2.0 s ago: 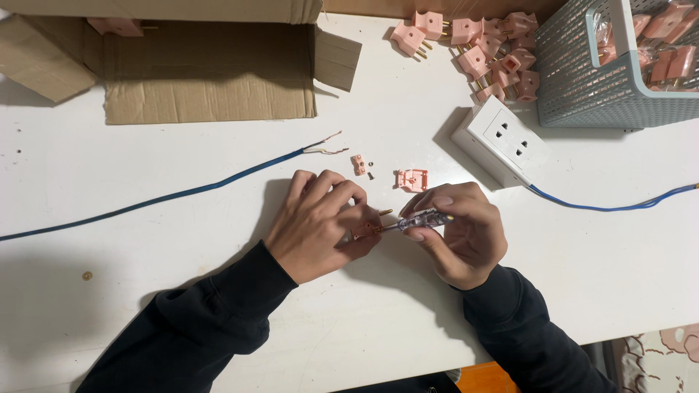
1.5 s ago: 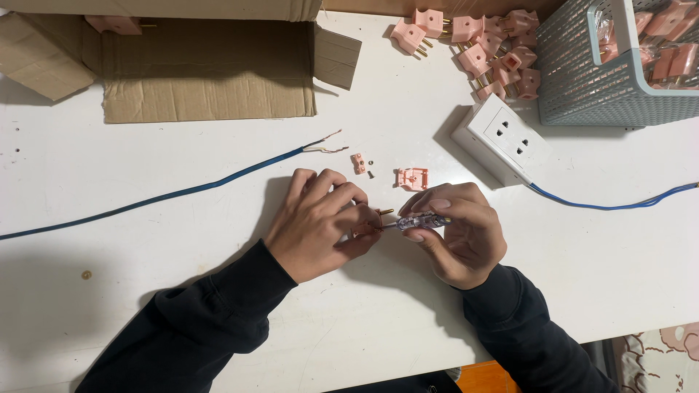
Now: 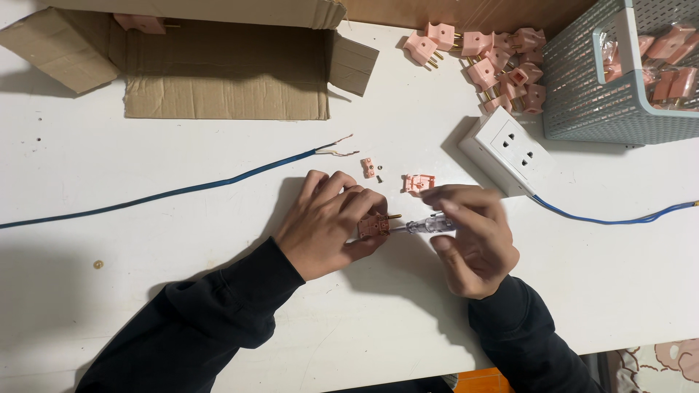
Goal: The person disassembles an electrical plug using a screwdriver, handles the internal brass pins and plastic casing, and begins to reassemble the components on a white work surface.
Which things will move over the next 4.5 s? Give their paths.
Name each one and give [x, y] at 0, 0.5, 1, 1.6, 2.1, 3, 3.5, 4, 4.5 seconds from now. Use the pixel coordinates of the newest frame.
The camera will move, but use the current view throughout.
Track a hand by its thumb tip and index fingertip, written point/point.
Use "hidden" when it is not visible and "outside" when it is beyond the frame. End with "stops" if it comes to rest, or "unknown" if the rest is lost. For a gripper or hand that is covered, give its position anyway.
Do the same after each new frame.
clear-handled screwdriver: [426, 226] [426, 226] [433, 224] [443, 223] [439, 222] [419, 152] stops
pink plug base with pins: [375, 226] [369, 226] [366, 223] [361, 221] [363, 217] [365, 210] [373, 218] [375, 216] hidden
brass plug pin: [393, 217] [391, 217] [388, 216] [385, 213] [387, 211] [387, 195] [393, 207] [395, 211] [387, 221]
left hand: [381, 237]/[380, 213] [382, 236]/[378, 207] [384, 233]/[376, 206] [388, 224]/[376, 194] [388, 221]/[372, 198] [377, 220]/[373, 190] [383, 231]/[382, 194] [384, 246]/[382, 191] [388, 220]/[374, 217]
right hand: [442, 233]/[448, 203] [444, 235]/[452, 202] [455, 233]/[475, 196] [469, 233]/[487, 184] [463, 227]/[486, 186] [440, 165]/[434, 151] [400, 205]/[386, 197] [403, 209]/[392, 201] [400, 218]/[388, 213]

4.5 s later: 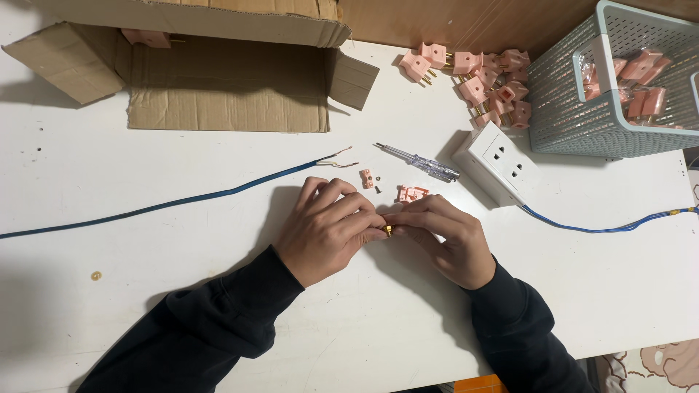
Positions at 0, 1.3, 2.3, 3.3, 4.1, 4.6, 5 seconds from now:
brass plug pin: [388, 229] [409, 204] [416, 211] [409, 211] [392, 215] hidden hidden
blue cable with stripped ends: [183, 201] [156, 227] [175, 240] [180, 240] [185, 237] stops
left hand: [389, 229]/[376, 226] [346, 190]/[340, 193] [380, 220]/[378, 220] [384, 221]/[381, 218] [381, 209]/[379, 205] [390, 227]/[379, 201] [384, 231]/[380, 208]
right hand: [400, 227]/[389, 222] [411, 209]/[407, 203] [414, 214]/[413, 203] [409, 217]/[407, 208] [398, 217]/[397, 208] [399, 217]/[392, 214] [397, 218]/[392, 217]

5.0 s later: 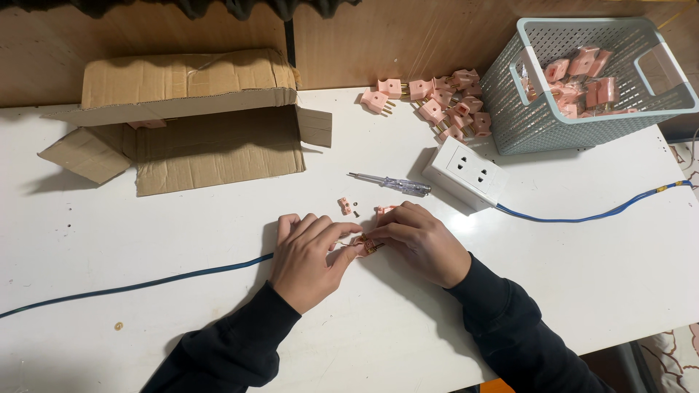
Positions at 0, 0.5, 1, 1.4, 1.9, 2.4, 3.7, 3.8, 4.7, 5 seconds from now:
blue cable with stripped ends: [180, 276] [181, 276] [182, 275] [183, 276] [185, 275] [187, 276] [193, 271] stops
left hand: [363, 250]/[357, 229] [363, 244]/[357, 235] [363, 245]/[357, 235] [363, 246]/[359, 236] [363, 247]/[359, 237] [347, 242]/[361, 224] [351, 248]/[363, 235] stops
right hand: [375, 236]/[371, 235] [377, 237]/[373, 235] [378, 238]/[374, 236] [380, 239]/[378, 238] [381, 239]/[379, 238] [379, 238]/[374, 228] [377, 244]/[379, 238] [377, 244]/[377, 239] [381, 245]/[379, 238] [379, 250]/[378, 243]

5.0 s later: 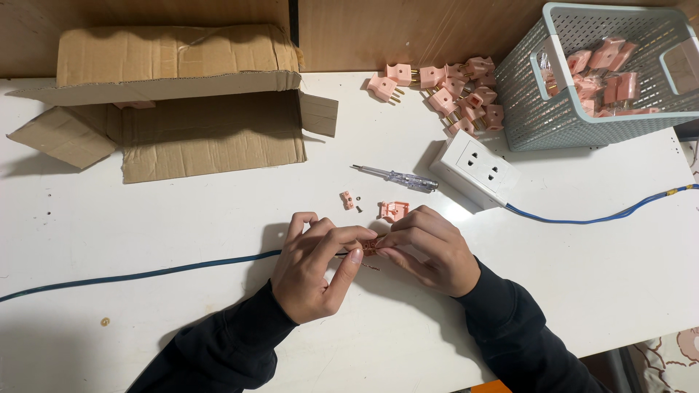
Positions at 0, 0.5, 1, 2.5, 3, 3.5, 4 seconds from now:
left hand: [356, 250]/[368, 238] [355, 249]/[365, 236] [359, 249]/[366, 231] [363, 248]/[370, 234] [362, 249]/[367, 229] [365, 250]/[370, 230] [368, 252]/[377, 222]

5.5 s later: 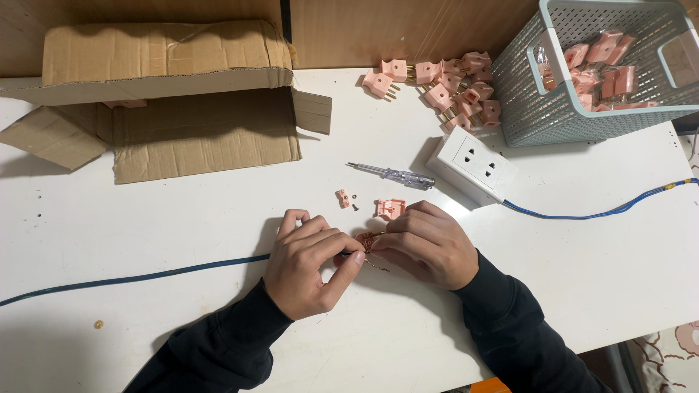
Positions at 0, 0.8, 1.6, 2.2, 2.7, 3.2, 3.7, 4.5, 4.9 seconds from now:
left hand: [360, 254]/[360, 259] [360, 254]/[361, 258] [358, 248]/[363, 252] stops
right hand: [376, 250]/[374, 246] [370, 254]/[371, 244] [386, 245]/[390, 230] [389, 241]/[390, 237] [392, 245]/[393, 232] [392, 240]/[389, 237] [391, 241]/[385, 236] [397, 239]/[394, 231] [393, 241]/[388, 239]

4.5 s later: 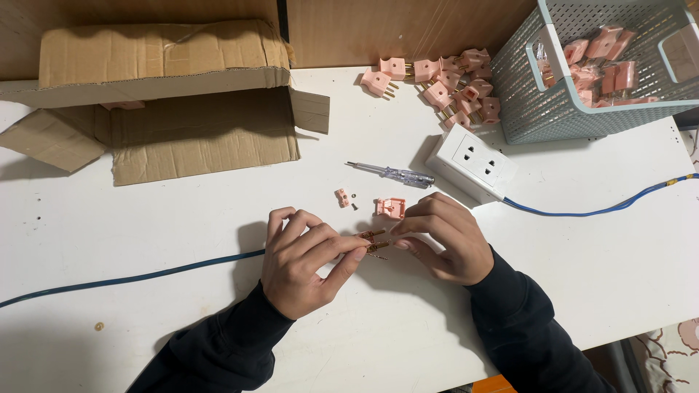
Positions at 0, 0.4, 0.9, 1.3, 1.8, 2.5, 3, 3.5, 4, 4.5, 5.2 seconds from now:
left hand: [360, 248]/[367, 243] [361, 250]/[364, 246] [361, 252]/[361, 252] [365, 253]/[366, 245] [355, 243]/[353, 244] [352, 241]/[351, 249] [354, 243]/[355, 256] [351, 241]/[356, 254] [350, 242]/[356, 256] [353, 250]/[357, 267] [354, 251]/[357, 268]
right hand: [396, 238]/[393, 230] [392, 240]/[388, 238] [388, 247]/[386, 235] [391, 242]/[389, 237] [383, 243]/[382, 238] [373, 254]/[373, 233] [373, 247]/[372, 243] [383, 241]/[383, 231] [383, 243]/[379, 240] [385, 232]/[385, 225] [384, 236]/[381, 234]

